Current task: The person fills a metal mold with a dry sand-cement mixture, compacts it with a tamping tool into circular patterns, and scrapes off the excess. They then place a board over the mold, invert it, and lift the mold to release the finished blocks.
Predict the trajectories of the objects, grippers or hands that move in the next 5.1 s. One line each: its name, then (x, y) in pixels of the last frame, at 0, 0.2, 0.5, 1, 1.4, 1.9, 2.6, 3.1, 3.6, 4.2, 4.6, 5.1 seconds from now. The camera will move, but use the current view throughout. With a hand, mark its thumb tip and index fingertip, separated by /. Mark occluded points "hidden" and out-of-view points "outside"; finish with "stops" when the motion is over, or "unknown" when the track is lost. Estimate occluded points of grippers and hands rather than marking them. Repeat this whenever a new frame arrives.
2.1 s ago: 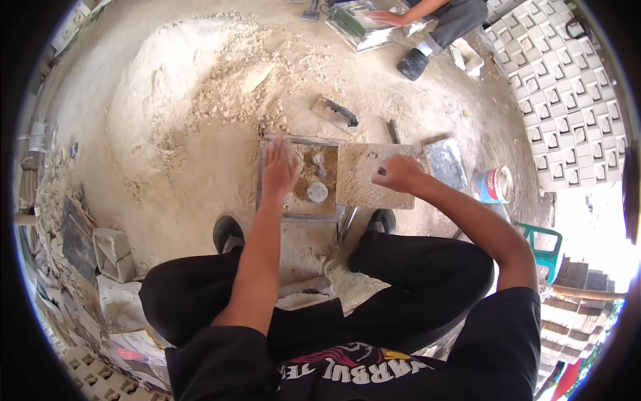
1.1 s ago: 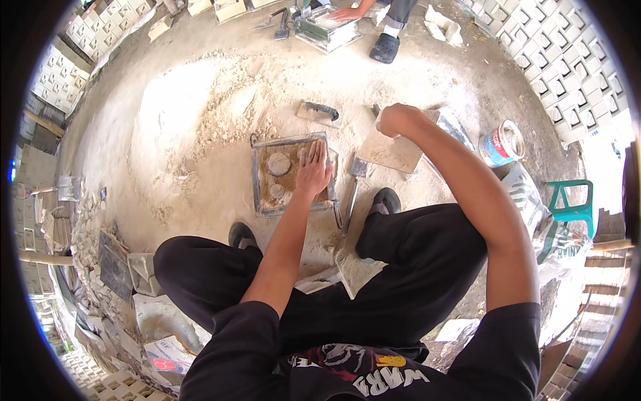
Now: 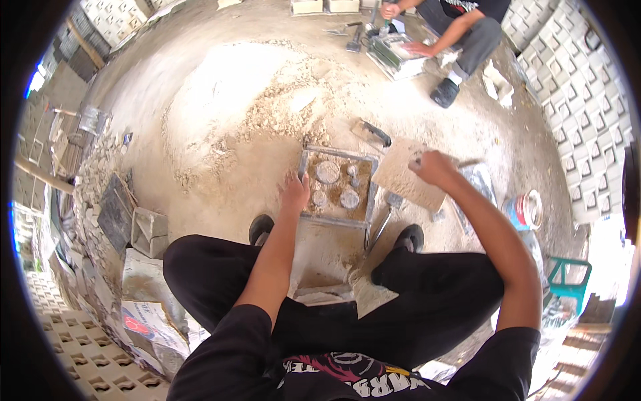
flat rectangular metal scoop plate: (414, 174) (390, 167) (356, 133) (331, 115) (358, 123) (355, 171) (342, 178) (403, 143) (407, 153) (410, 159) (408, 157) (412, 160)
left hand: (306, 175)/(293, 169) (309, 164)/(298, 160) (307, 165)/(298, 161) (307, 168)/(300, 164) (309, 163)/(303, 163) (291, 173)/(289, 172) (311, 194)/(309, 192) (340, 218)/(322, 202) (347, 230)/(350, 216) (321, 208)/(310, 190) (333, 220)/(328, 204) (343, 218)/(343, 209)
right hand: (411, 166)/(424, 167) (390, 159)/(406, 159) (352, 128)/(365, 128) (330, 112)/(341, 114) (362, 119)/(370, 119) (367, 172)/(373, 166) (346, 184)/(353, 187) (407, 150)/(408, 150) (411, 152)/(417, 147) (412, 154)/(421, 150) stops

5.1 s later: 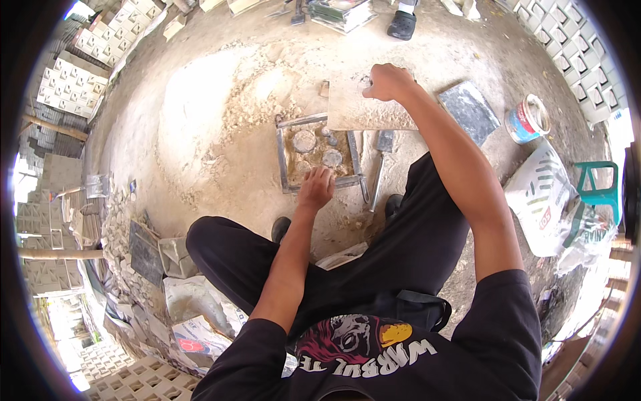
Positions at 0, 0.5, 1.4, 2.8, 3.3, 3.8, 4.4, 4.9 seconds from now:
left hand: (334, 179)/(331, 172) (349, 180)/(348, 169) (352, 176)/(348, 174) (324, 142)/(316, 130) (334, 156)/(325, 138) (338, 179)/(330, 157) (317, 185)/(296, 170) (320, 180)/(301, 165)

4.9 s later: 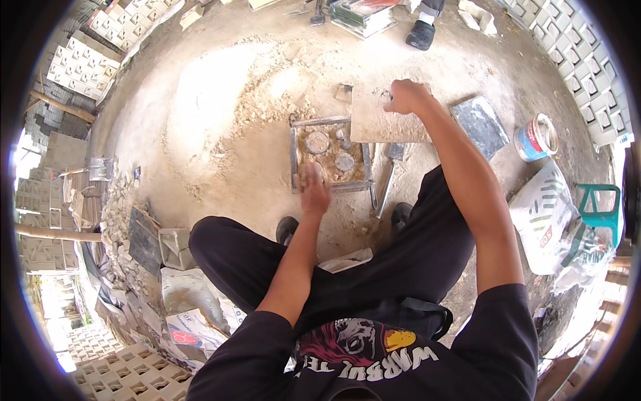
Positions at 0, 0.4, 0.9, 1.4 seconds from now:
left hand: (333, 182)/(315, 165) (352, 199)/(341, 180) (334, 184)/(330, 176) (344, 179)/(339, 178)

